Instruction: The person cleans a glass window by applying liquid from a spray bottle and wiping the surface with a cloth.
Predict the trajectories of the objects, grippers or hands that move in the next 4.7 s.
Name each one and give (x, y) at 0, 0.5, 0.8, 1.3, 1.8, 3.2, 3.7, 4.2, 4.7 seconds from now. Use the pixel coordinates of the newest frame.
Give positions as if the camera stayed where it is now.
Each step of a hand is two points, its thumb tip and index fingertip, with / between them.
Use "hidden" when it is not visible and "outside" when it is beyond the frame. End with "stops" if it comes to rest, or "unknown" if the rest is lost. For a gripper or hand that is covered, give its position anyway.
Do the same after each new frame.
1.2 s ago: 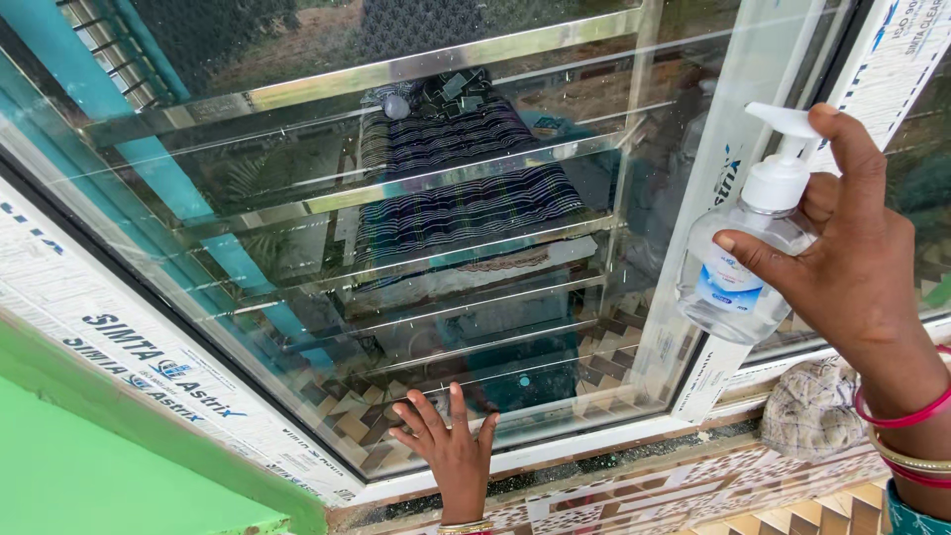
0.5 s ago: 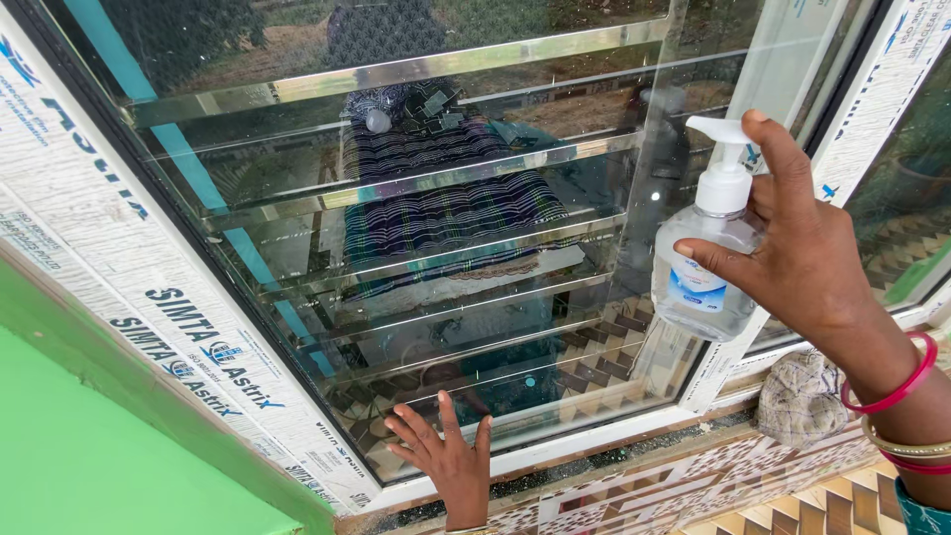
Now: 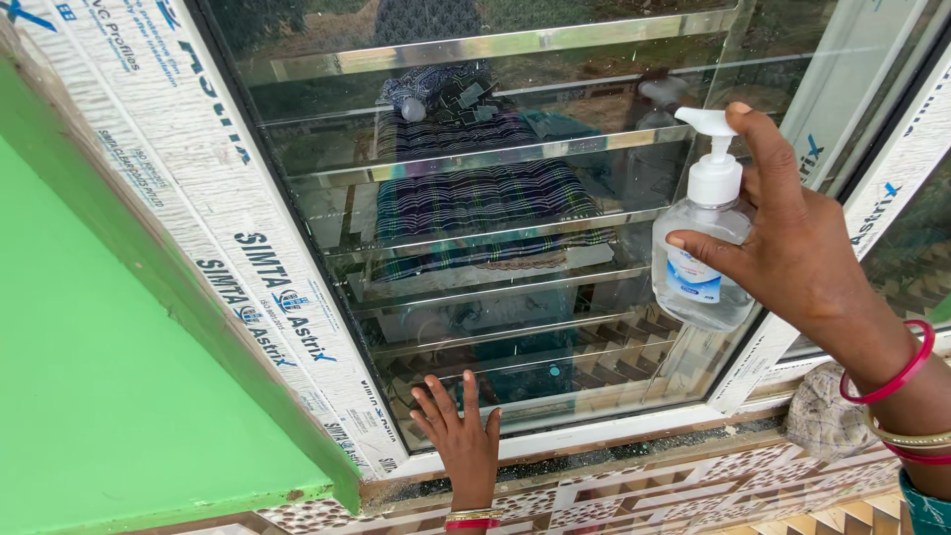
clear pump bottle: (707, 245) (635, 246) (582, 250) (501, 263) (497, 290) (683, 331) (694, 371) (614, 454) (669, 434)
left hand: (501, 408)/(467, 374) (495, 411)/(469, 369) (490, 418)/(468, 369) (487, 427)/(466, 374) (493, 432)/(462, 379) (512, 422)/(464, 380) (511, 425)/(451, 390) (516, 431)/(458, 393) (629, 476)/(587, 412)
right hand: (678, 239)/(741, 111) (603, 246)/(635, 119) (545, 256)/(556, 127) (449, 274)/(426, 155) (445, 305)/(432, 194) (669, 318)/(728, 247) (686, 361)/(742, 297) (602, 449)/(625, 382) (663, 440)/(691, 405)

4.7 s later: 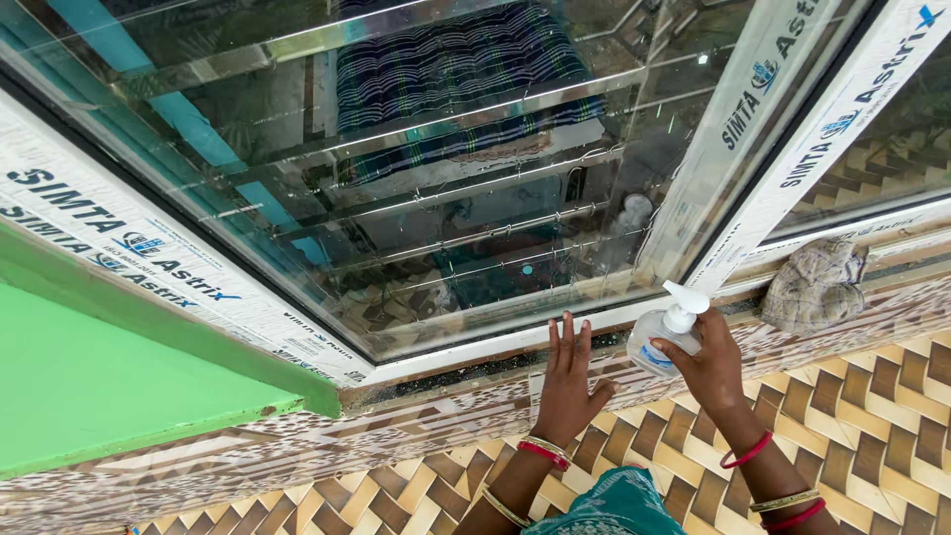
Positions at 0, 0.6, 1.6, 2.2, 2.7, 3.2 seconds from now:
grey checked cloth: (813, 285) (813, 285) (825, 263) (712, 427) (275, 260) (210, 236)
left hand: (617, 380)/(574, 320) (696, 396)/(677, 336) (694, 393)/(685, 337) (676, 404)/(657, 349) (428, 373)/(376, 305) (442, 263)/(395, 178)
right hand: (654, 344)/(688, 308) (683, 344)/(706, 308) (733, 317)/(785, 290) (694, 440)/(703, 406) (492, 283)/(469, 245) (432, 210)/(461, 168)

